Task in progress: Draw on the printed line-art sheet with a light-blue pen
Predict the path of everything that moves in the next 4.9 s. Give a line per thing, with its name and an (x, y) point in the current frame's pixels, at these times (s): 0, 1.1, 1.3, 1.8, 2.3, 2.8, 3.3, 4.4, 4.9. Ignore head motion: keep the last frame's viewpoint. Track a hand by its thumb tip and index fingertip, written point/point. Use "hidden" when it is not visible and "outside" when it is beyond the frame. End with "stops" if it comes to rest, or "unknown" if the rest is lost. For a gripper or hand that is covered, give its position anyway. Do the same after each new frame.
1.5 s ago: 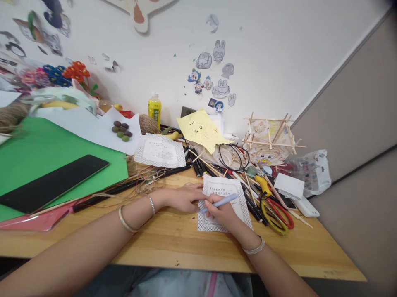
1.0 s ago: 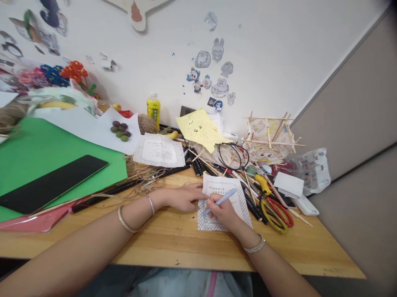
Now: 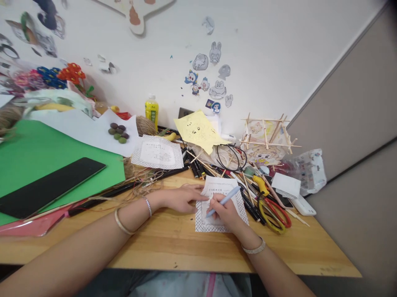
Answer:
light-blue pen: (223, 200) (216, 201) (216, 201) (217, 201) (228, 193) (219, 204) stops
line-art sheet with crosshatched border: (222, 205) (222, 208) (222, 209) (222, 209) (222, 213) stops
right hand: (210, 201)/(212, 211) (202, 200)/(205, 209) (203, 200)/(205, 209) (205, 202)/(206, 211) (216, 190)/(217, 199) (206, 203)/(209, 213) stops

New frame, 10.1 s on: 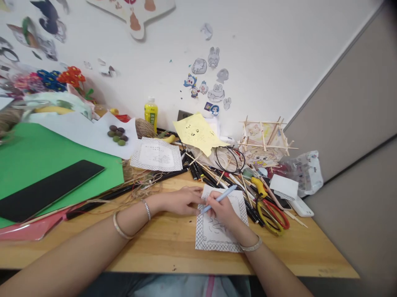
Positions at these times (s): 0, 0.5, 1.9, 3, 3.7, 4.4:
light-blue pen: (220, 198) (218, 201) (217, 200) (219, 199) (219, 198) (260, 191)
line-art sheet with crosshatched border: (222, 218) (223, 219) (223, 218) (223, 218) (223, 218) (210, 207)
left hand: (199, 214)/(211, 212) (201, 205)/(211, 207) (199, 205)/(213, 203) (201, 203)/(211, 199) (200, 203)/(212, 197) (196, 186)/(201, 180)
right hand: (208, 198)/(211, 206) (205, 200)/(208, 210) (207, 201)/(207, 209) (206, 197)/(209, 207) (209, 199)/(208, 207) (250, 179)/(247, 182)

